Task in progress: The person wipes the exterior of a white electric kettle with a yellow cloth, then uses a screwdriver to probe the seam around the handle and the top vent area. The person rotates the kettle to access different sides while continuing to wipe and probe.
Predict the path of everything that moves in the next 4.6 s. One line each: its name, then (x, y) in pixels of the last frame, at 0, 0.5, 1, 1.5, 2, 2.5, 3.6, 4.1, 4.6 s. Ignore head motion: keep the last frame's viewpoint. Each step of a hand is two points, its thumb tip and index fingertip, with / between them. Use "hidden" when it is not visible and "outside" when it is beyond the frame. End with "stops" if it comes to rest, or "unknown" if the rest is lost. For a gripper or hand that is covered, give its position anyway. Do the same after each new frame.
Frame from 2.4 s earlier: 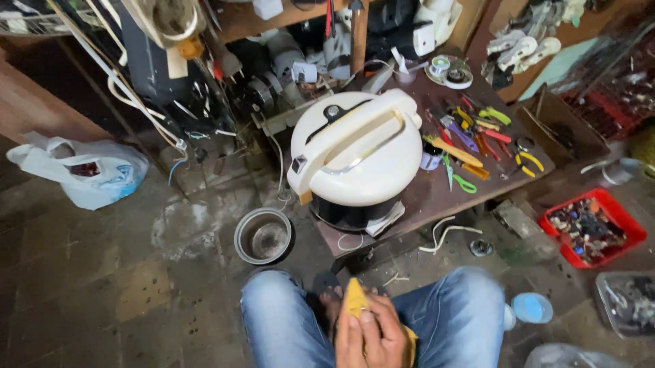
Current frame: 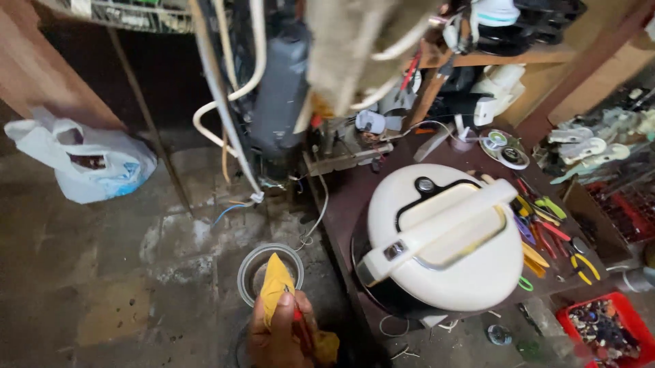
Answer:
white and black electric kettle: (438, 241) (438, 241) (438, 241) (438, 241) (445, 238) (466, 260) stops
yellow cloth: (278, 291) (261, 288) (272, 291) (310, 290) (301, 293) (298, 291) (301, 291) (333, 315) outside
left hand: (287, 297)/(302, 308) (268, 293)/(278, 284) (299, 290)/(304, 304) (332, 278)/(325, 283) (323, 278)/(314, 287) (321, 277)/(315, 281) (327, 279)/(323, 285) (373, 304)/(351, 311) (505, 355)/(482, 346)

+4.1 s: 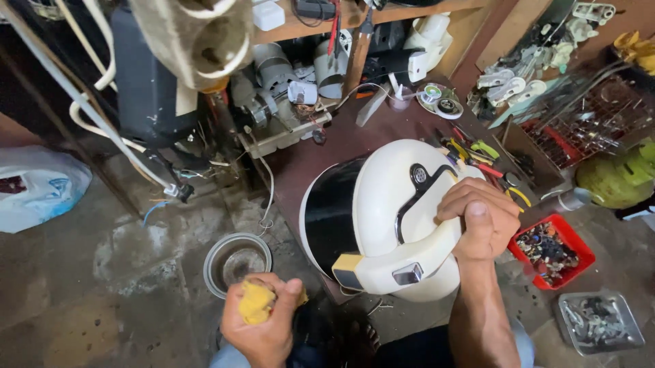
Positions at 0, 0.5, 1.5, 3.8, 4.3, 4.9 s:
white and black electric kettle: (391, 220) (391, 217) (394, 220) hidden hidden (358, 228)
yellow cloth: (257, 301) (371, 323) (397, 329) hidden hidden (333, 294)
yellow-handled tool: (470, 199) (470, 199) (470, 199) (534, 186) (474, 212) (467, 197)
left hand: (295, 281)/(275, 292) (400, 302)/(380, 299) (421, 300)/(408, 299) unknown
right hand: (472, 202)/(438, 219) (491, 200)/(454, 216) (581, 184)/(567, 185) (544, 184)/(538, 177) (467, 215)/(455, 212) (478, 203)/(471, 188)

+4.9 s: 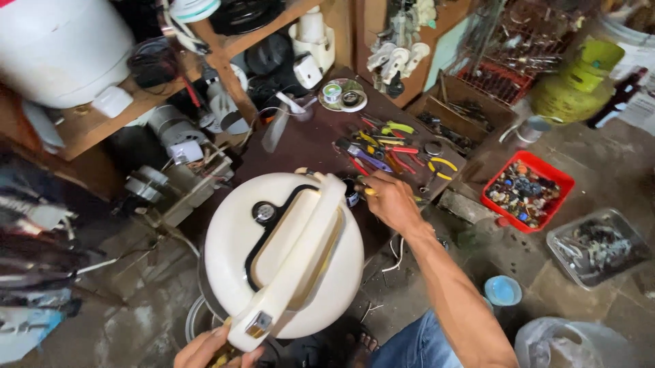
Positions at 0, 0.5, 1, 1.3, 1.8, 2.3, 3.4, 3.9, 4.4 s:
white and black electric kettle: (283, 258) (251, 277) (239, 284) (239, 284) (234, 287) (236, 284) stops
yellow cloth: (220, 358) outside outside outside outside outside stops
yellow-handled tool: (370, 191) (380, 193) (472, 208) (402, 294) (362, 302) (357, 289) stops
thin metal screwdriver: hidden hidden (417, 172) (336, 268) (298, 278) (295, 268) stops
left hand: (258, 344)/(233, 338) (246, 362)/(243, 357) (256, 363)/outside (256, 364)/(242, 367) (252, 367)/(240, 367) (254, 361)/(240, 366) stops
right hand: (376, 196)/(365, 184) (377, 194)/(370, 191) (449, 170)/(437, 172) (354, 264)/(348, 258) (310, 283)/(307, 270) (308, 276)/(304, 262) (309, 274)/(305, 262) (308, 269)/(305, 258) (307, 274)/(304, 264)

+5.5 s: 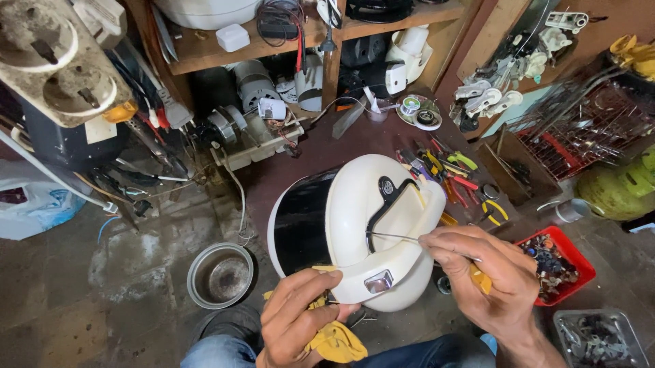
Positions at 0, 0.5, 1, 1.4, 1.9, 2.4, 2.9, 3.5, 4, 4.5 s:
yellow-handled tool: (480, 279) (484, 289) (485, 289) (483, 291) (481, 285) (484, 291) stops
right hand: (437, 253)/(431, 238) (441, 262)/(434, 247) (441, 261)/(434, 248) (440, 262)/(433, 249) (435, 257)/(431, 246) (440, 266)/(434, 251) (439, 259)/(433, 248) (435, 262)/(430, 248) stops

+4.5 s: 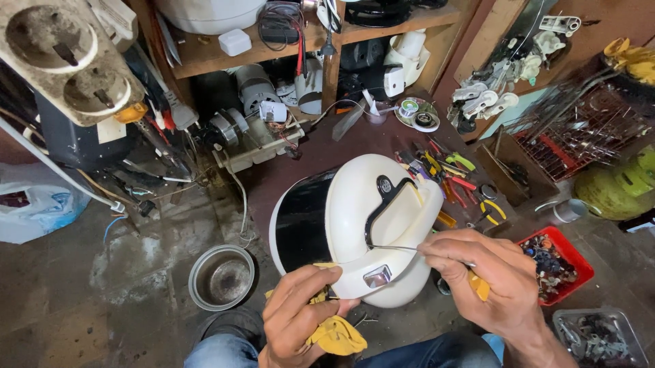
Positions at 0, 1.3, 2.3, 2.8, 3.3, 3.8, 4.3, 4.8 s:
white and black electric kettle: (355, 229) (331, 233) (368, 227) (364, 226) (360, 229) stops
yellow-handled tool: (479, 286) (455, 209) (439, 205) (534, 213) (545, 261) (489, 265) (480, 257) (480, 263)
thin metal screwdriver: (422, 250) hidden hidden (516, 187) (482, 230) (430, 237) (424, 233) (424, 238)
left hand: (348, 308)/(344, 299) (271, 280)/(269, 275) (349, 297)/(338, 298) (355, 298)/(339, 300) (356, 304)/(346, 301) stops
right hand: (434, 261)/(427, 247) (429, 184)/(425, 184) (447, 214)/(431, 201) (527, 183)/(521, 184) (501, 222)/(492, 222) (443, 237)/(435, 232) (436, 232)/(429, 230) (437, 238)/(427, 235)

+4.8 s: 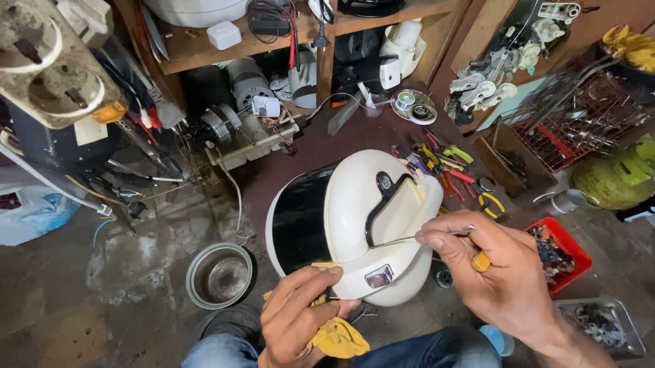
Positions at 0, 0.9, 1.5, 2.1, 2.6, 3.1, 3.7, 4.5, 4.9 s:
yellow-handled tool: (481, 262) (479, 257) (477, 246) (474, 237) (475, 247) (477, 258) (479, 263) (474, 240) (480, 234)
thin metal screwdriver: (423, 236) (422, 231) (420, 221) (420, 211) (420, 220) (421, 230) (421, 235) (420, 212) (428, 204)
right hand: (436, 237)/(426, 233) (432, 232)/(424, 231) (431, 220)/(424, 219) (431, 213)/(427, 206) (431, 222)/(423, 221) (432, 233)/(422, 229) (430, 239)/(423, 234) (431, 215)/(425, 214) (440, 207)/(436, 202)

